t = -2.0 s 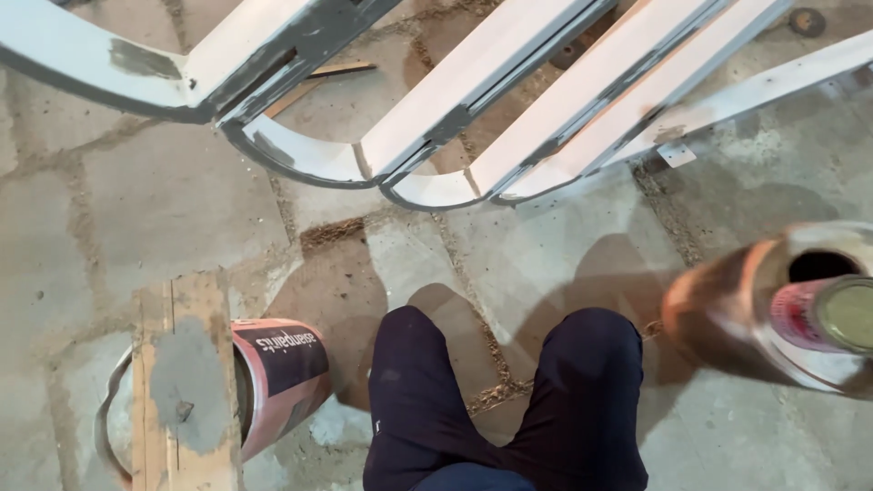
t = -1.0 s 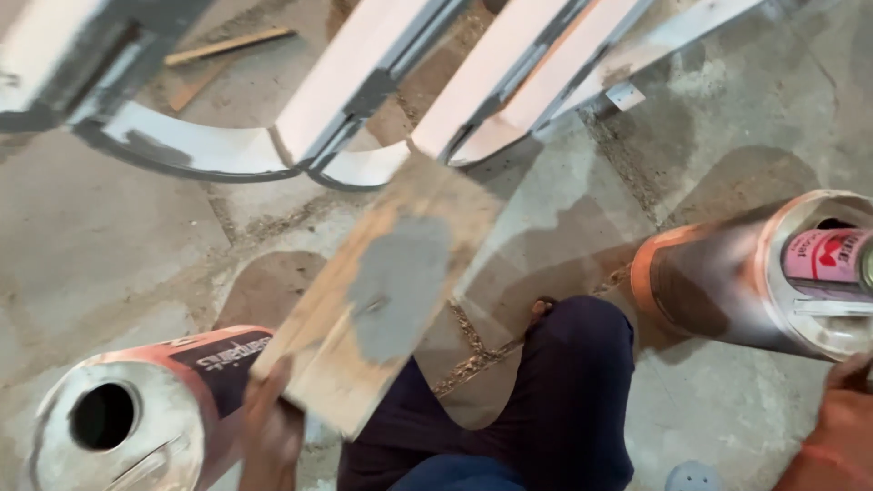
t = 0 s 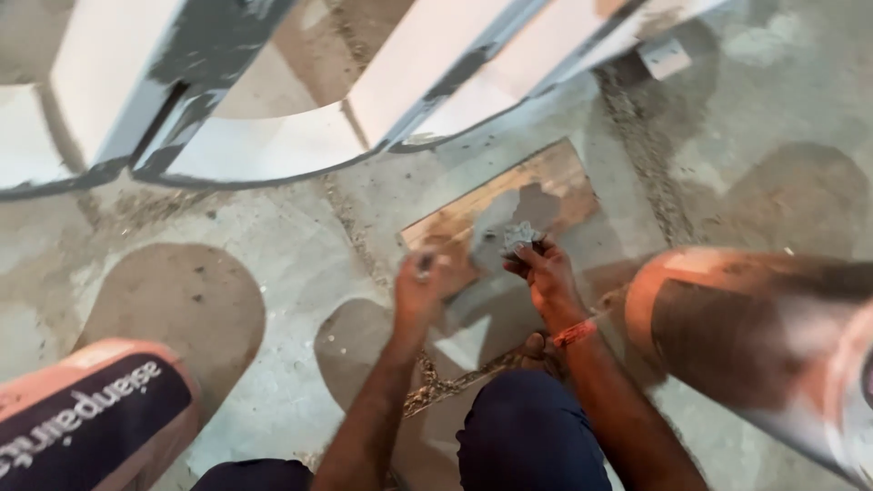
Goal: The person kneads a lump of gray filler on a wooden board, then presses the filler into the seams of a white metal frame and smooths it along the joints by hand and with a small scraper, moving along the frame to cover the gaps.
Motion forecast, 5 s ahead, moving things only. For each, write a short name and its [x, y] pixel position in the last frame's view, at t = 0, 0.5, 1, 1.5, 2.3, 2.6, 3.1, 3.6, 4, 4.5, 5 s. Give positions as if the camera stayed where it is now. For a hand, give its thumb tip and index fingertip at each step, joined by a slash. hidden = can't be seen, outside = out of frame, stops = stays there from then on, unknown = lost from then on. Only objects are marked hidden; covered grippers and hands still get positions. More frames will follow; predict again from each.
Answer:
small square metal scraper: [517, 239] [477, 196] [426, 198] [382, 184] [217, 197] [220, 207] [221, 220] [221, 217] [219, 217] [221, 218] [211, 217]
left hand: [441, 259]/[431, 255] [465, 198]/[462, 201] [423, 199]/[418, 205] [369, 189]/[369, 195] [203, 207]/[215, 207] [199, 219]/[216, 213] [203, 233]/[212, 230] [204, 231]/[216, 225] [201, 231]/[209, 221] [203, 234]/[208, 217] [193, 230]/[201, 223]
right hand: [521, 247]/[522, 236] [491, 191]/[494, 168] [441, 175]/[432, 163] [415, 54]/[412, 52] outside outside outside outside outside [235, 3]/outside [213, 48]/outside

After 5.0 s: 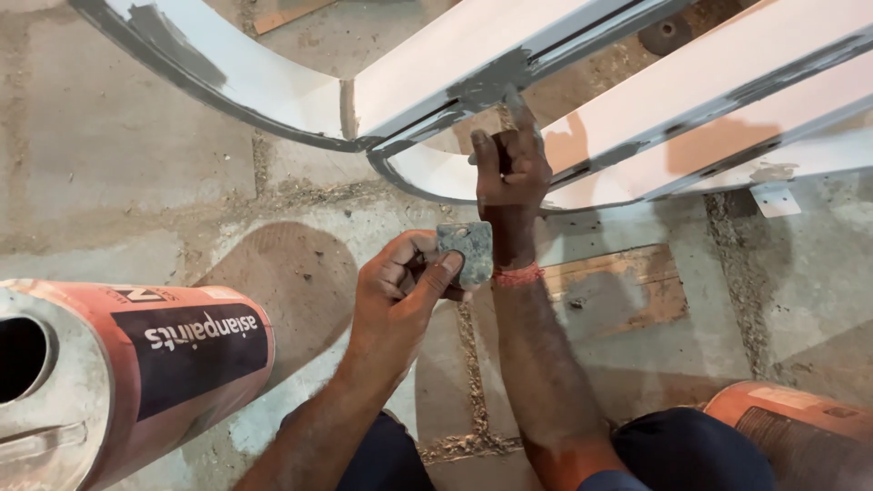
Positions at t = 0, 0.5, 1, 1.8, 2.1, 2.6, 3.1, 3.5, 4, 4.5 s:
small square metal scraper: [465, 251] [456, 249] [432, 244] stops
left hand: [451, 257]/[453, 253] [442, 256]/[445, 251] [420, 253]/[420, 240] [424, 254]/[427, 244] [425, 256]/[424, 246] [424, 254]/[424, 240] [425, 254]/[426, 244] [426, 256]/[425, 247] [429, 257]/[430, 246] [422, 257]/[420, 246]
right hand: [477, 132]/[509, 100] [512, 152]/[475, 126] [495, 142]/[492, 123] [492, 115]/[504, 126] [487, 106]/[501, 111] [482, 109]/[493, 117] [488, 113]/[506, 114] [507, 104]/[519, 116] [474, 134]/[504, 129] [485, 103]/[512, 108]

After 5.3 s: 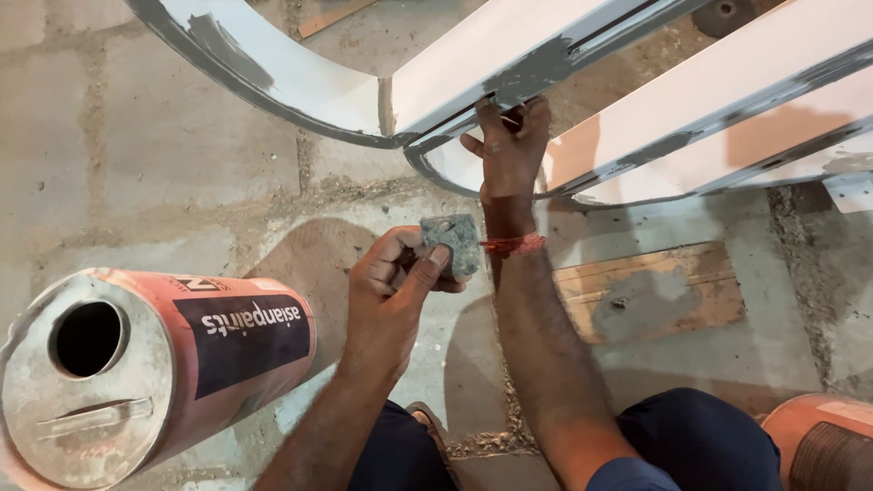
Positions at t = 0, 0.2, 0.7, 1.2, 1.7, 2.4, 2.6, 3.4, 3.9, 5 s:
small square metal scraper: [450, 244] [450, 243] [448, 242] [465, 241] [506, 240] [518, 233] [527, 230] [490, 224] [490, 233] outside
left hand: [437, 252]/[434, 241] [438, 252]/[434, 241] [436, 250]/[435, 247] [457, 250]/[461, 242] [496, 245]/[500, 247] [506, 232]/[512, 231] [510, 234]/[515, 235] [481, 227]/[484, 219] [482, 234]/[480, 230] outside
right hand: [479, 103]/[507, 91] [490, 96]/[513, 87] [497, 97]/[527, 79] [495, 167]/[512, 147] [597, 188]/[593, 190] [542, 223]/[546, 201] [535, 228]/[538, 207] [588, 181]/[595, 159] outside outside

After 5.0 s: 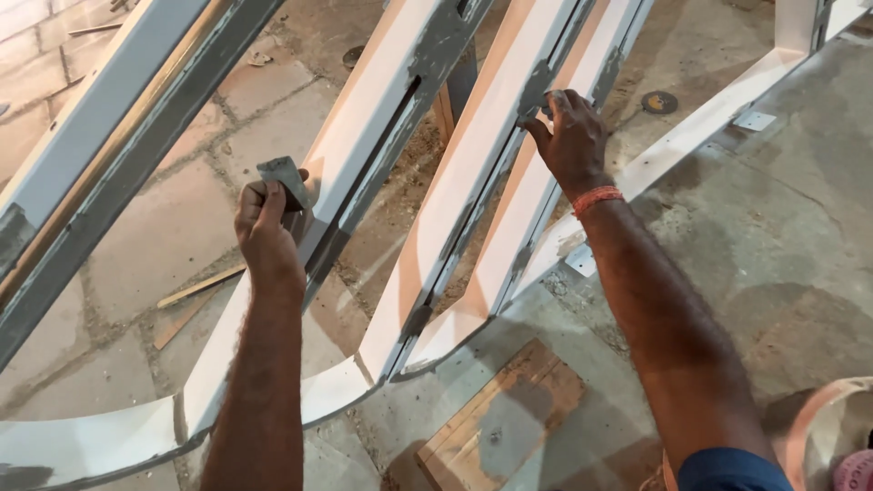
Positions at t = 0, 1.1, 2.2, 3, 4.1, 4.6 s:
small square metal scraper: [282, 181] [284, 177] [299, 191] [283, 184] [280, 185] [276, 183]
left hand: [273, 182]/[283, 188] [272, 178]/[280, 178] [294, 198]/[299, 200] [273, 185]/[280, 188] [268, 187]/[274, 192] [264, 184]/[270, 190]
right hand: [523, 121]/[547, 97] [531, 122]/[547, 111] [553, 133]/[563, 127] [520, 132]/[540, 134] [532, 124]/[544, 129] [517, 133]/[537, 125]

